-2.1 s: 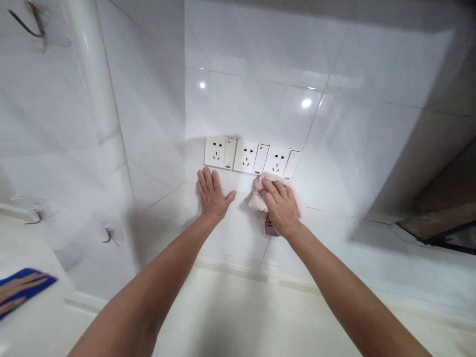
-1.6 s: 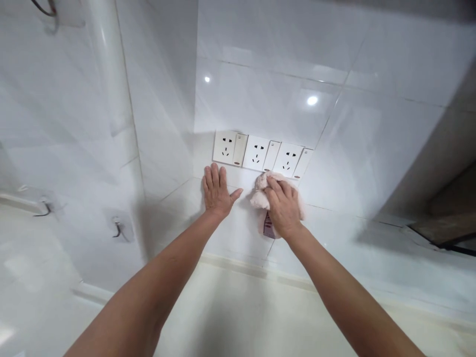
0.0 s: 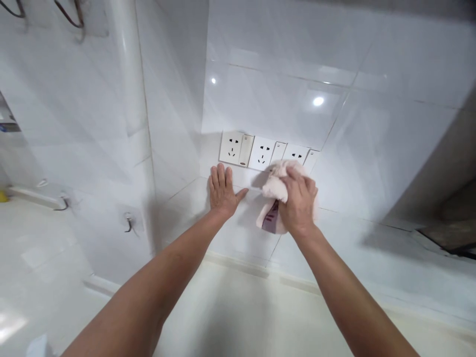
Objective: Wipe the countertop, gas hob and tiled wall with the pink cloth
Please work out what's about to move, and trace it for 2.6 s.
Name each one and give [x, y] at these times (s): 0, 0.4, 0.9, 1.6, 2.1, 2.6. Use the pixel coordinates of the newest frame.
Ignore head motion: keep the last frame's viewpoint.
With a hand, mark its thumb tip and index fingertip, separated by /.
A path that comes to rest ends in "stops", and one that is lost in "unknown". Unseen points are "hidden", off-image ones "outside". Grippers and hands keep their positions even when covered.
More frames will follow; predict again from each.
pink cloth with purple band: [283, 195] [288, 201] [274, 247] outside outside outside
left hand: [246, 188]/[228, 167] [245, 189]/[228, 168] [244, 189]/[228, 167] [282, 337]/[271, 297] outside outside
right hand: [285, 191]/[275, 178] [276, 187]/[272, 180] [261, 226]/[265, 213] outside outside outside

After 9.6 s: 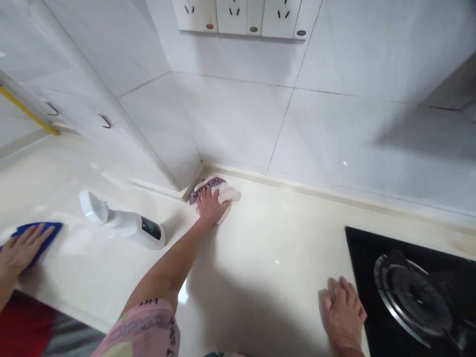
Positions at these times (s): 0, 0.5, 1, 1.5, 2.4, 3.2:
pink cloth with purple band: [214, 195] [227, 254] [274, 248] [302, 279] [315, 273] [263, 211]
left hand: [227, 201]/[217, 191] [244, 269]/[236, 246] [296, 268]/[282, 242] [240, 287]/[237, 270] [231, 284]/[222, 269] [223, 284]/[219, 268]
right hand: [326, 292]/[331, 281] [327, 290]/[331, 280] [331, 295]/[323, 283] [334, 276]/[334, 280] [323, 264]/[320, 255] [263, 227]/[258, 213]

